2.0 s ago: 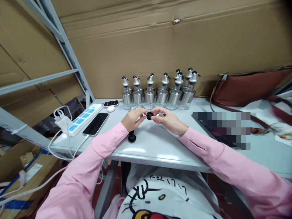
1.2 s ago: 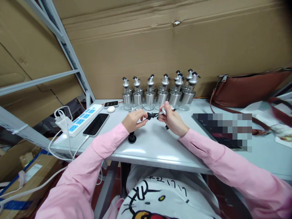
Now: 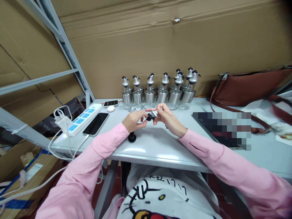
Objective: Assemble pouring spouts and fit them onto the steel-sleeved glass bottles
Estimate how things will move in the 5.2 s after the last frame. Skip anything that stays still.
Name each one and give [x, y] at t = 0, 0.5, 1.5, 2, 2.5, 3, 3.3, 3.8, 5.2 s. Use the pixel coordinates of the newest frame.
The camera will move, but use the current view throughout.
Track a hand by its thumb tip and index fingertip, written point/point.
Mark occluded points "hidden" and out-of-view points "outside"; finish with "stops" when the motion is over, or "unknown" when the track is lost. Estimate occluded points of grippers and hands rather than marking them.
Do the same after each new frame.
black plastic stopper base: [150, 117] [150, 119] [150, 120] [150, 119] [148, 116] [147, 116] [147, 118] [147, 120] [148, 123]
silver pouring spout: [155, 114] [154, 116] [154, 116] [153, 116] [154, 115] [151, 119] [150, 122] [148, 125] [148, 128]
left hand: [145, 120]/[146, 120] [148, 122]/[152, 113] [148, 124]/[153, 114] [149, 121]/[152, 113] [146, 119]/[151, 112] [145, 120]/[142, 119] [145, 122]/[141, 122] [145, 125]/[141, 125] [144, 128]/[141, 128]
right hand: [157, 106]/[159, 111] [155, 109]/[155, 112] [153, 111]/[154, 113] [152, 111]/[154, 113] [150, 117]/[152, 111] [149, 120]/[148, 113] [149, 122]/[146, 115] [148, 127]/[144, 117] [148, 130]/[150, 124]

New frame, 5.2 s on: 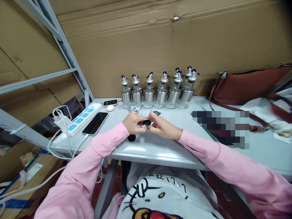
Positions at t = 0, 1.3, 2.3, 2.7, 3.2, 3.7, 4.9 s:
silver pouring spout: [147, 127] [147, 112] [147, 112] [146, 112] [146, 112] [145, 115] [147, 117]
left hand: [143, 127]/[140, 127] [146, 122]/[145, 116] [147, 121]/[146, 116] [145, 121]/[146, 116] [144, 121]/[145, 116] [143, 124]/[143, 119] [146, 123]/[148, 118]
right hand: [147, 128]/[149, 123] [147, 121]/[153, 118] [147, 119]/[152, 117] [147, 119]/[151, 117] [148, 118]/[150, 114] [149, 117]/[148, 111] [162, 116]/[159, 117]

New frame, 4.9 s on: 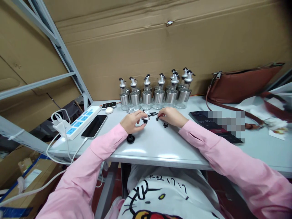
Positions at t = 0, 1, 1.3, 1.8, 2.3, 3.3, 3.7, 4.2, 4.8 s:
black spout lever: [158, 118] [149, 112] [149, 112] [149, 113] [150, 112] [150, 115] stops
right hand: [161, 117]/[158, 118] [151, 115]/[155, 115] [151, 116]/[155, 115] [150, 117]/[155, 115] [150, 117]/[154, 115] [151, 119]/[149, 119] [150, 118]/[148, 118] [150, 119]/[146, 117] [149, 120]/[144, 117]

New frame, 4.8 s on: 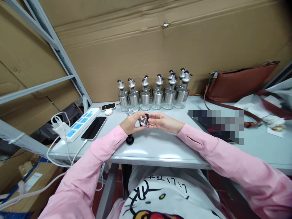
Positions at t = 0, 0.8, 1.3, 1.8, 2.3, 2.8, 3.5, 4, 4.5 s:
silver pouring spout: [143, 122] [144, 121] [143, 122] [144, 123] [143, 122] [143, 120] [140, 116] [143, 121] [143, 122]
black spout lever: [147, 118] [148, 117] [147, 118] [147, 118] [147, 119] [146, 139] [147, 139] [149, 113] [148, 116]
left hand: [146, 127]/[146, 119] [147, 127]/[148, 115] [147, 129]/[146, 114] [148, 131]/[146, 115] [147, 128]/[144, 115] [146, 126]/[144, 116] [143, 121]/[144, 110] [145, 126]/[147, 109] [145, 127]/[148, 111]
right hand: [148, 121]/[143, 118] [149, 120]/[143, 118] [149, 121]/[145, 121] [148, 121]/[146, 123] [148, 122]/[144, 120] [145, 121]/[145, 118] [146, 140]/[145, 141] [151, 115]/[155, 112] [148, 120]/[150, 116]

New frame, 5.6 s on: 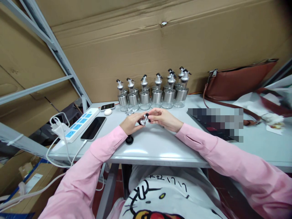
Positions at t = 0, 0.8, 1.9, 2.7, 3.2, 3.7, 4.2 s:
silver pouring spout: [143, 121] [144, 122] [143, 123] [144, 121] [159, 68] hidden hidden
black spout lever: [147, 116] [148, 117] [147, 118] [148, 119] [159, 66] [157, 64] hidden
left hand: [145, 126]/[148, 113] [147, 128]/[149, 114] [147, 127]/[147, 116] [148, 127]/[148, 113] [142, 120]/[145, 113] [142, 123]/[147, 116] [143, 124]/[148, 117]
right hand: [148, 118]/[149, 114] [149, 120]/[145, 116] [146, 124]/[145, 121] [146, 116]/[146, 117] [154, 58]/[154, 61] [157, 71]/[155, 66] [157, 79]/[154, 79]

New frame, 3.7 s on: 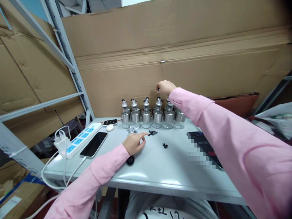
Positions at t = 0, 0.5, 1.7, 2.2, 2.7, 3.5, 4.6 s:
black plastic stopper base: hidden hidden hidden hidden [155, 129] [155, 131] [163, 105]
silver pouring spout: hidden hidden [163, 137] [172, 124] [156, 125] [156, 128] [163, 102]
black spout lever: [158, 89] hidden hidden [177, 118] [161, 117] [161, 119] [166, 96]
steel-sleeved glass bottle: hidden hidden [152, 148] [153, 147] [153, 146] [152, 147] [161, 119]
left hand: [144, 142]/[149, 136] [144, 143]/[150, 136] [152, 163]/[154, 140] unknown
right hand: [158, 95]/[157, 90] [158, 101]/[155, 101] [153, 136]/[154, 135] [170, 113]/[163, 121] [148, 115]/[152, 120] [150, 116]/[158, 122] [157, 97]/[165, 98]

